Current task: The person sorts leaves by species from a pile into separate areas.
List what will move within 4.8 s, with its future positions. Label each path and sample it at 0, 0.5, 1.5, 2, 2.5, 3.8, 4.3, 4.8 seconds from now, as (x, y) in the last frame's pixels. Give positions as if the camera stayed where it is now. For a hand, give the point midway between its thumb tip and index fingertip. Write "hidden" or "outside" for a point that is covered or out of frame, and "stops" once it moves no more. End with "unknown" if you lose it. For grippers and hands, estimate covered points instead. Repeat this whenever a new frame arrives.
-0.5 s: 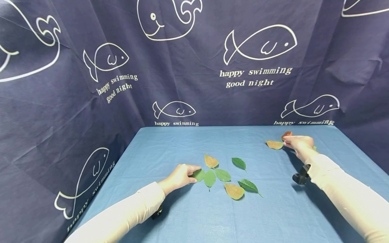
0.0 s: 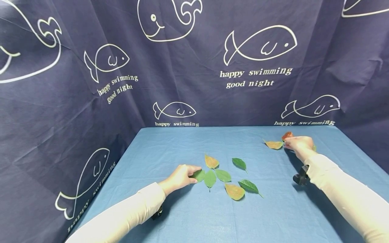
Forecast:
right hand: (289, 141) (288, 145) (293, 143) (297, 139) (286, 138) (241, 144) (226, 152) (220, 159)

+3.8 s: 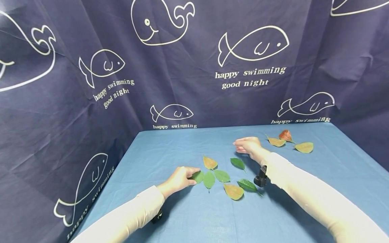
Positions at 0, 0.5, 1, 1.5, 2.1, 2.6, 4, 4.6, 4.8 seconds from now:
yellow-brown leaf: (210, 163) (210, 163) (208, 163) (207, 163) (209, 159) (218, 155) (235, 146) (245, 147) (247, 146)
right hand: (239, 143) (224, 152) (218, 160) (216, 161) (218, 158) (227, 154) (243, 147) (252, 147) (255, 147)

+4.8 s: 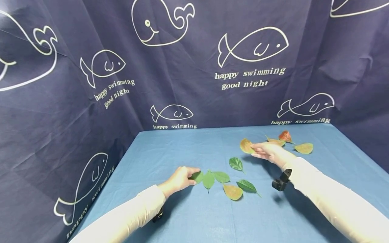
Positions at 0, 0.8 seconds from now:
yellow-brown leaf: (247, 146) (257, 146)
right hand: (254, 147) (266, 147)

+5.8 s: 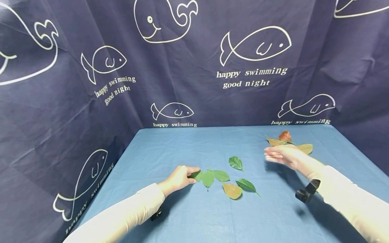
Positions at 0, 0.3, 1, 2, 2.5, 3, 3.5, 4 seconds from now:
yellow-brown leaf: (232, 191) (232, 191) (232, 191) (233, 192) (235, 196) (234, 198) (240, 198) (238, 190)
right hand: (270, 151) (256, 162) (241, 179) (237, 190) (237, 191) (236, 194) (238, 193) (238, 186)

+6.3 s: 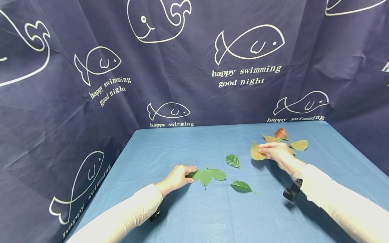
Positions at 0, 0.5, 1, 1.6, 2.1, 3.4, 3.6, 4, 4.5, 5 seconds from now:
yellow-brown leaf: (258, 152) (265, 142) (271, 145) stops
right hand: (261, 148) (272, 142) (279, 146) (284, 144) (286, 141) (264, 141) (260, 144) (251, 147) (244, 152) (244, 157)

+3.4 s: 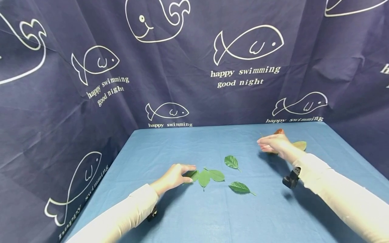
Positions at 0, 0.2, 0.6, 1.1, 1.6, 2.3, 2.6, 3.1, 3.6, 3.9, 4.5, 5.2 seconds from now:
dark green veined leaf: (231, 162) (231, 162) (231, 162) (231, 162) (231, 162) (231, 163) (231, 163) (231, 163) (230, 159) (229, 154) (228, 145) (226, 139)
right hand: (263, 142) (258, 145) (250, 148) (243, 153) (242, 158) (240, 160) (237, 161) (237, 163) (236, 159) (235, 154) (234, 146) (233, 139)

